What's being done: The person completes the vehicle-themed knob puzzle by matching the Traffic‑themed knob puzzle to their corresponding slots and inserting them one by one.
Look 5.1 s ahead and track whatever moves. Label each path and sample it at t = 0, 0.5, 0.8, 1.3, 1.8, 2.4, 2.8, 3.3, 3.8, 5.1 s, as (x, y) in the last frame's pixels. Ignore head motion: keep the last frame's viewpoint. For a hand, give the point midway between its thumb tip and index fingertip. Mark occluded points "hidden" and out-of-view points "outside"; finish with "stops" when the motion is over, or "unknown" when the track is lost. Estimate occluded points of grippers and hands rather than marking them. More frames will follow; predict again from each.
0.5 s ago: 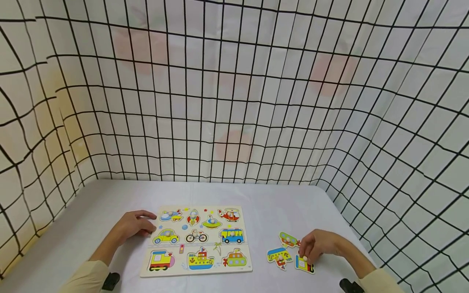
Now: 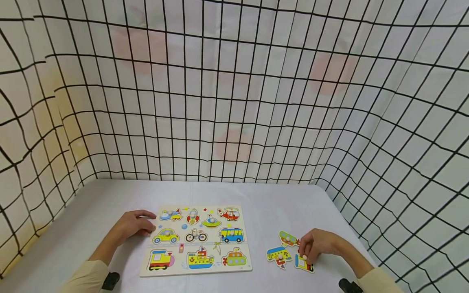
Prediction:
train puzzle piece: (303, 261) (302, 258) (289, 249) (255, 245) (216, 250) (182, 250) (177, 250) (177, 250) (177, 251) (160, 257)
right hand: (307, 257) (304, 253) (291, 245) (258, 240) (221, 244) (189, 244) (183, 245) (183, 246) (183, 246) (166, 256)

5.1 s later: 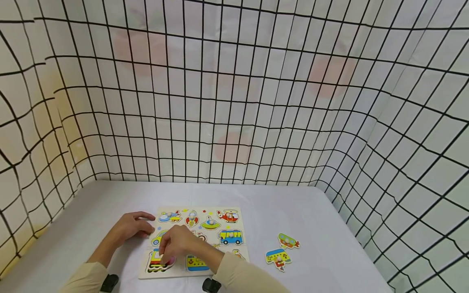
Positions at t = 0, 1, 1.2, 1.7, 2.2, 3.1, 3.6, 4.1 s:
right hand: (165, 257) (163, 260) (163, 261) (171, 253) (201, 232) (249, 222) (272, 235) (279, 247)

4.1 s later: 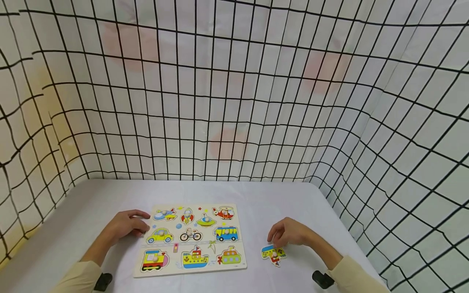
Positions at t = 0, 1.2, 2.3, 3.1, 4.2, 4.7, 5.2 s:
yellow and blue ship puzzle piece: (273, 253) (270, 252) (216, 236) (206, 242) (203, 249) stops
right hand: (274, 243) (274, 251) (218, 237) (207, 242) stops

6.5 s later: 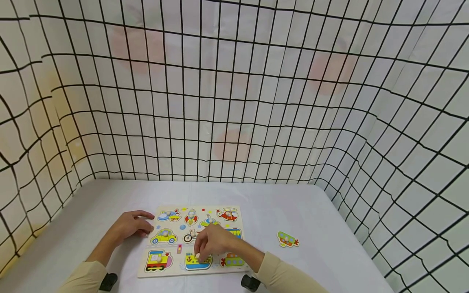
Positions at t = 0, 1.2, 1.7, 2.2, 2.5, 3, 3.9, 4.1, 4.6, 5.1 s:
green submarine puzzle piece: (287, 239) (287, 239) (287, 239) (287, 239) (287, 239) (287, 239) (256, 242) (254, 239) (242, 238) (242, 240)
right hand: (201, 256) (235, 229) (269, 222) (288, 232) (289, 239) (288, 240) (253, 239) (252, 237) (241, 237) (241, 238)

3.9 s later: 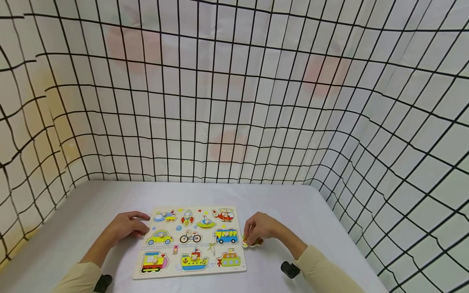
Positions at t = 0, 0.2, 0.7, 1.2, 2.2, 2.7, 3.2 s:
green submarine puzzle piece: (252, 242) (251, 239) (239, 239) (239, 240) (237, 244) (235, 248) hidden
right hand: (249, 240) (249, 237) (238, 237) (237, 239) (237, 238) (237, 243) unknown

